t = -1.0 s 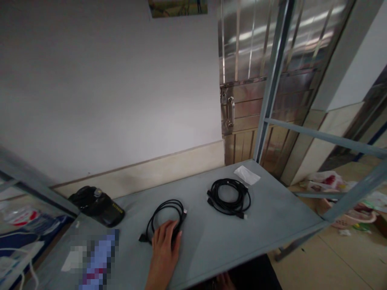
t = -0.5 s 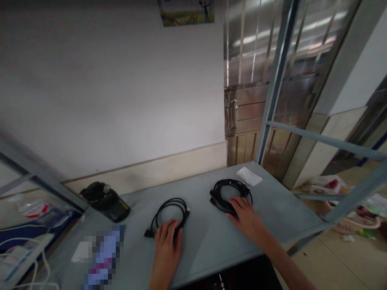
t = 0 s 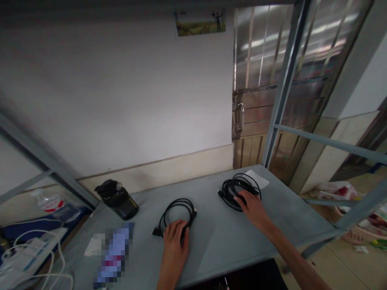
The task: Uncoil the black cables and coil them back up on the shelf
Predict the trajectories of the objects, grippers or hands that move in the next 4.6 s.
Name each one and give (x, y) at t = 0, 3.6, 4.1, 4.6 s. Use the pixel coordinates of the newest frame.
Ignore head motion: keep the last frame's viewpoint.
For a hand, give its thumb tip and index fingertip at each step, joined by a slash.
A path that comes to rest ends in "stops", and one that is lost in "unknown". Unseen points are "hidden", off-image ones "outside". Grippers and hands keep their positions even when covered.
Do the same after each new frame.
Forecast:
black cable: (243, 189) hidden hidden (189, 250)

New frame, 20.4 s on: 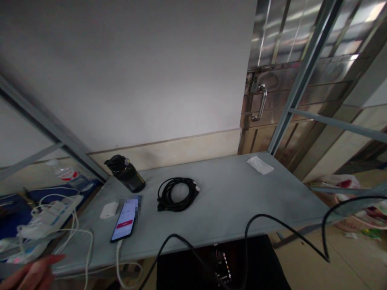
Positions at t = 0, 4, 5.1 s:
bundle of coiled black cables: (178, 194) (178, 194) (188, 200)

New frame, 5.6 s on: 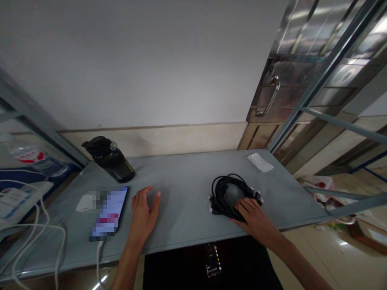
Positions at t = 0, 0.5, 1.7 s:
bundle of coiled black cables: (233, 198) (226, 183) (227, 183)
left hand: (160, 195)/(155, 188) (159, 194)/(152, 188) (156, 193)/(155, 195)
right hand: (231, 217)/(234, 210) (238, 200)/(243, 181) (265, 184)/(265, 193)

